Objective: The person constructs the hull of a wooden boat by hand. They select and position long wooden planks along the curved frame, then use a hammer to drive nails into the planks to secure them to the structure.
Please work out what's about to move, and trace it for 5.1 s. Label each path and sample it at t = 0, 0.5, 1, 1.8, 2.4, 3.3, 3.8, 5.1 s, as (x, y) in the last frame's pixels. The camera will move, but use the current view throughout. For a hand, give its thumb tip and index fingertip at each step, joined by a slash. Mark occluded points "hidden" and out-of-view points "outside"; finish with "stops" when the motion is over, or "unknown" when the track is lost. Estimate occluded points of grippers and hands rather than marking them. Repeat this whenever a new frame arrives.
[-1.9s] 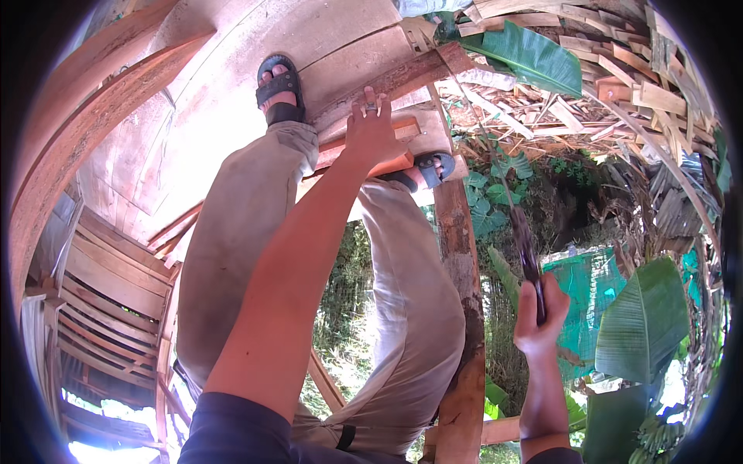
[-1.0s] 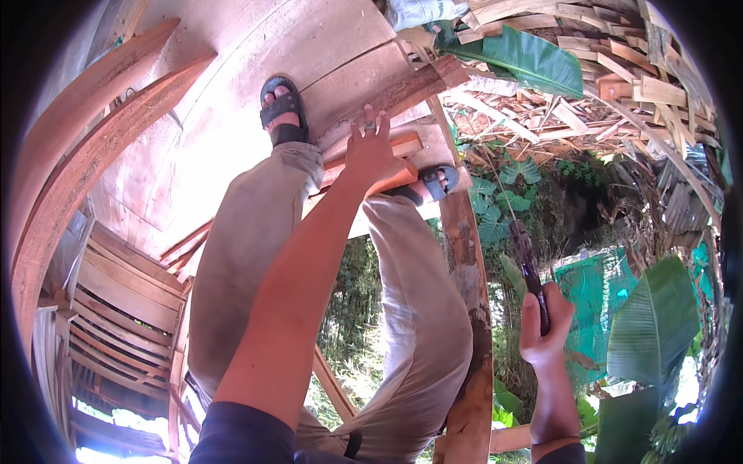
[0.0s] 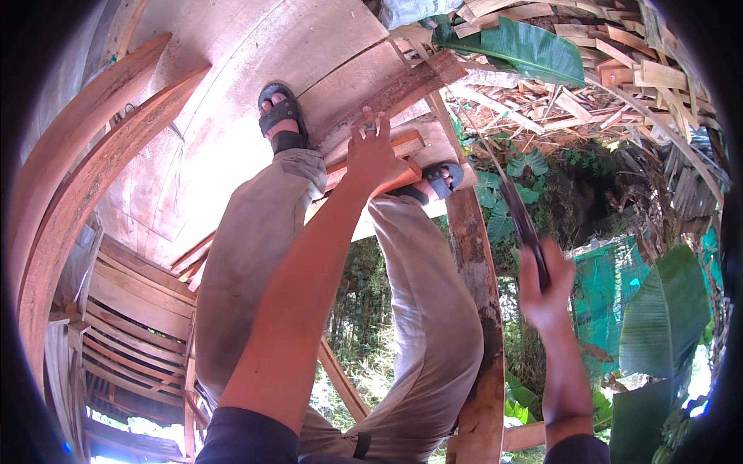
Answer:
hand saw with dark red handle: (512, 197) (473, 134) (520, 227) (510, 202) (450, 98) (449, 110) (454, 111) (486, 156)
long reddish-brown wooden plank: (351, 124) (348, 121) (342, 122) (343, 124) (348, 120) (349, 124) (349, 127) (308, 172)
left hand: (410, 162)/(377, 116) (400, 160)/(380, 111) (404, 127)/(384, 90) (392, 103)/(383, 85) (397, 107)/(394, 93) (392, 103)/(389, 92) (394, 110)/(389, 101) (352, 232)/(349, 208)
right hand: (527, 250)/(525, 256) (500, 182)/(506, 194) (532, 289)/(542, 306) (522, 247)/(529, 267) (470, 131)/(481, 146) (484, 153)/(493, 169) (482, 160)/(490, 171) (499, 218)/(504, 226)

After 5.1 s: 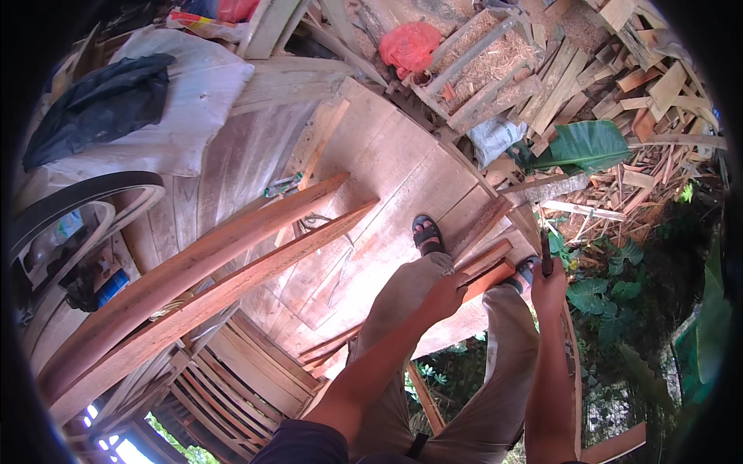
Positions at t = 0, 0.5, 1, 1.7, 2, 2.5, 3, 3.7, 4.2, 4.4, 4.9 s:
hand saw with dark red handle: (544, 241) (507, 248) (452, 253) hidden hidden hidden hidden hidden hidden hidden hidden
long reddish-brown wooden plank: (467, 239) (467, 239) (467, 239) (467, 239) (467, 239) (467, 239) (467, 239) (467, 239) (467, 239) (467, 239) (388, 279)
coil of grey rubber belts: (79, 226) (79, 226) (79, 226) (89, 120) (87, 178) (48, 202) (39, 216) (42, 263) stops
left hand: (467, 288)/(465, 277) (423, 328)/(418, 296) (350, 379)/(347, 353) unknown
right hand: (539, 264)/(545, 269) (493, 327)/(503, 308) outside unknown

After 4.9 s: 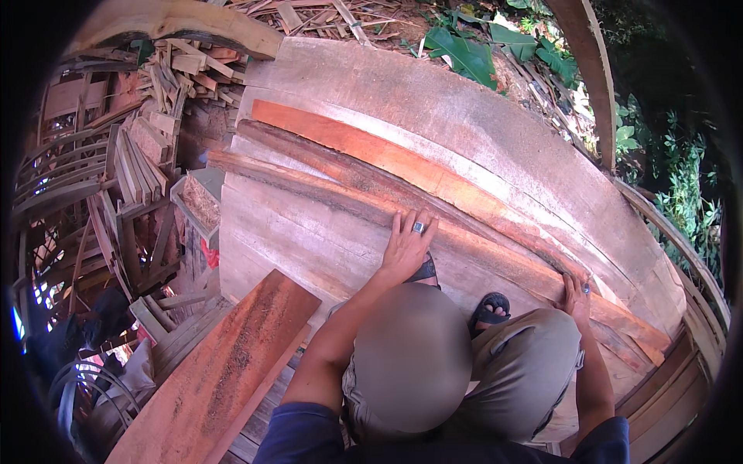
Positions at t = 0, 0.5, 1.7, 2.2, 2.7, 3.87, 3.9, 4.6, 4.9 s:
long reddish-brown wooden plank: (447, 234) (456, 234) (529, 182) (498, 176) (466, 142) (466, 120) (468, 118) (600, 116) hidden
left hand: (426, 245)/(434, 217) (417, 243)/(429, 221) (360, 186)/(378, 135) (391, 255)/(437, 145) (433, 260)/(463, 181) (334, 176)/(342, 139) (328, 175)/(326, 141) (325, 115)/(221, 78) (263, 86)/(180, 92)
right hand: (559, 300)/(568, 272) (565, 293)/(569, 278) (601, 261)/(624, 238) (634, 320)/(650, 275) (620, 324)/(634, 283) (657, 395)/(680, 347) (657, 401)/(682, 352) unknown

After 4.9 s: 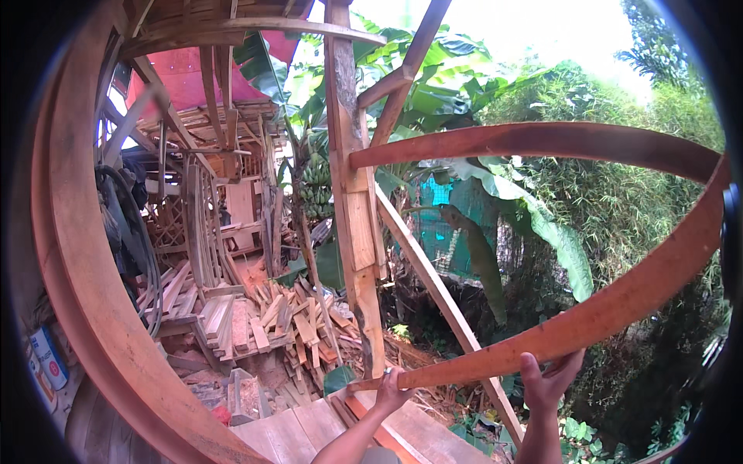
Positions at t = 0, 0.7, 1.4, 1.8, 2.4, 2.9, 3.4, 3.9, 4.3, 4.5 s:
long reddish-brown wooden plank: (511, 354) (452, 197) (484, 250) (515, 276) (514, 283) (512, 332) (501, 409) outside outside outside
left hand: (415, 387)/(404, 373) (419, 324)/(403, 304) (510, 342)/(491, 321) (552, 382)/(539, 365) (524, 435)/(522, 409) (483, 381)/(476, 350) (457, 402)/(471, 364) (459, 446)/(469, 420) (452, 459)/(463, 435) outside/(469, 444)
right hand: (526, 355)/(574, 321) (469, 61)/(513, 56) (419, 88)/(456, 59) (430, 135)/(457, 96) (508, 293)/(517, 235) (529, 367)/(525, 310) (531, 441)/(524, 402) outside/(515, 453) outside outside

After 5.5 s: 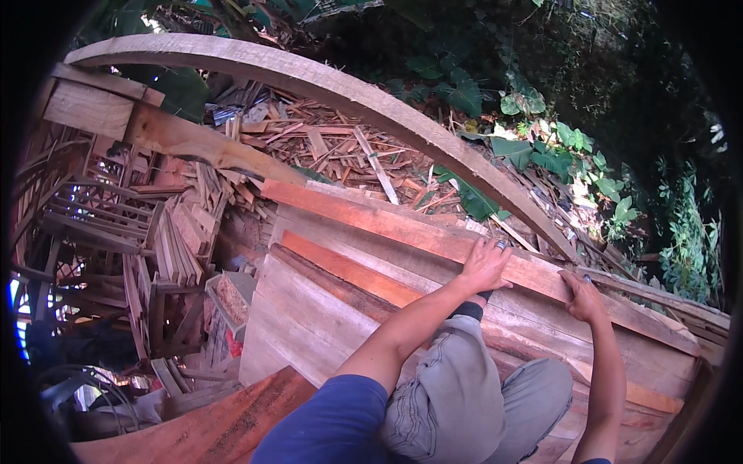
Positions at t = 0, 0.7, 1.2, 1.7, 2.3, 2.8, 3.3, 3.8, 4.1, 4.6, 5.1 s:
long reddish-brown wooden plank: (517, 267) (510, 260) (498, 258) (487, 252) (488, 253) (489, 254) (510, 261) (542, 276) (544, 275) (545, 276) (535, 272)
left hand: (509, 286)/(506, 252) (501, 271)/(505, 244) (479, 263)/(483, 239) (463, 258)/(470, 234) (462, 252)/(470, 230) (461, 255)/(468, 232) (427, 245)/(437, 222) stops
right hand: (572, 303)/(564, 271) (568, 291)/(563, 264) (563, 293)/(560, 265) (560, 295)/(565, 266) (560, 294)/(564, 264) (568, 297)/(573, 268) (577, 290)/(577, 272) stops

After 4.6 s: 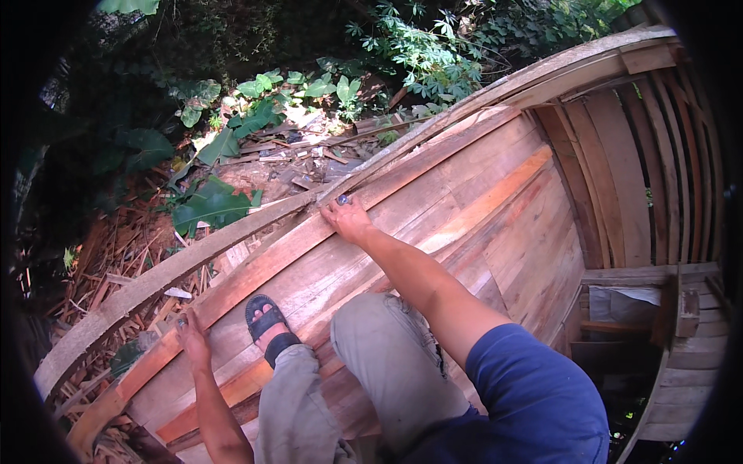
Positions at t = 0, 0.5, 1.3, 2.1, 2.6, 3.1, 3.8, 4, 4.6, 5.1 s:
long reddish-brown wooden plank: (302, 239) (290, 247) (287, 251) (267, 275) (249, 277) (258, 266) (271, 264) (307, 231) (272, 246) (272, 246)
left hand: (204, 331)/(189, 309) (205, 332)/(188, 309) (204, 336)/(181, 315) (207, 340)/(177, 322) (229, 344)/(193, 328) (217, 322)/(191, 305) (210, 328)/(187, 309) (214, 349)/(184, 330) (310, 444)/(293, 440) (333, 437)/(321, 432)
right hand: (337, 221)/(323, 205) (336, 219)/(324, 206) (370, 224)/(387, 214) (366, 223)/(376, 190) (376, 232)/(366, 197) (375, 223)/(365, 196) (361, 219)/(349, 192) (367, 249)/(360, 221) (378, 272)/(378, 256) (388, 255)/(381, 235)

